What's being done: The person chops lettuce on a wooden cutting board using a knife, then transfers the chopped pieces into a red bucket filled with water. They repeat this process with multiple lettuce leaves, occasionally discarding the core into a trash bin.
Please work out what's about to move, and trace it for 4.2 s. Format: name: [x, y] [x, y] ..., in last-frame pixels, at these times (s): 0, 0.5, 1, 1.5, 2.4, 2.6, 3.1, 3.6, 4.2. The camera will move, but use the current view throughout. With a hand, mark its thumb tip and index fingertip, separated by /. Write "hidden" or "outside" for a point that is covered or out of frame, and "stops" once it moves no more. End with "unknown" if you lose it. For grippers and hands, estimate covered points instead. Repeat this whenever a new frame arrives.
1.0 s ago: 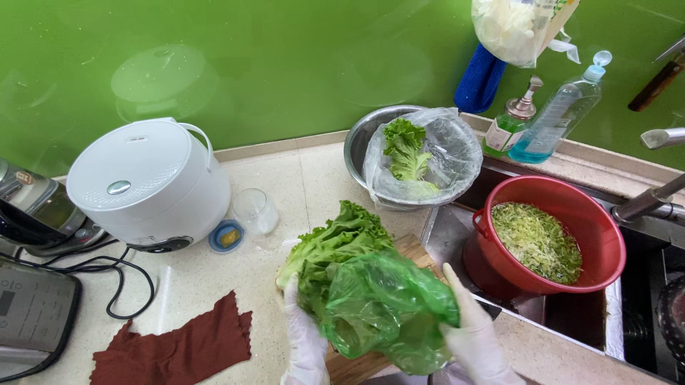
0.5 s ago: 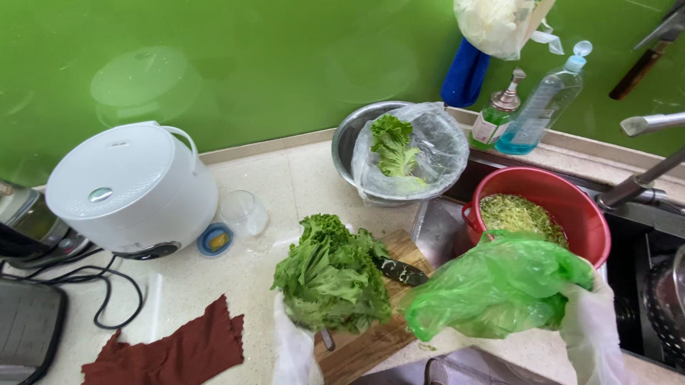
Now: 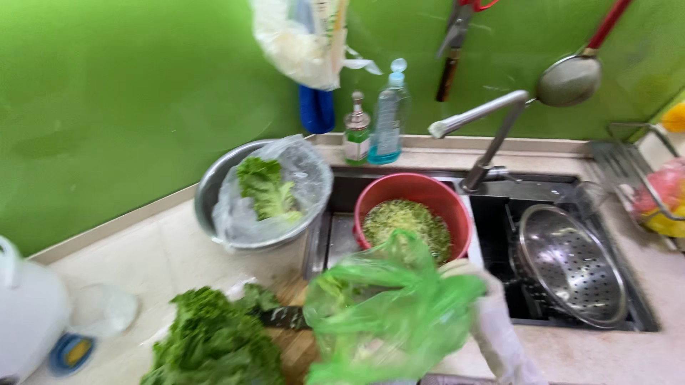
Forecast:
green plastic bag: [391, 315] [500, 262] [662, 196] [662, 191] hidden hidden hidden hidden hidden
head of green lettuce: [214, 344] hidden hidden hidden [328, 252] [328, 252] [315, 329] [263, 363] [276, 369]
small lettuce scrap: hidden [489, 288] [489, 288] [489, 288] [625, 269] [506, 208] hidden hidden hidden
small loose lettuce leaf: [257, 298] [257, 298] [257, 298] [257, 298] [257, 298] [257, 298] [328, 275] [261, 191] hidden
left hand: [354, 322]/[362, 310] [474, 260]/[488, 250] [623, 233]/[614, 192] [569, 237]/[560, 207] [494, 276]/[490, 250] [406, 289]/[400, 263] [274, 320]/[272, 304] outside/[225, 378] outside
right hand: [457, 289]/[449, 278] [519, 286]/[523, 230] [674, 207]/outside [640, 206]/[663, 214] [615, 260]/[628, 250] [504, 216]/[508, 195] [345, 291]/[322, 279] [290, 197]/[281, 179] [310, 336]/[308, 323]

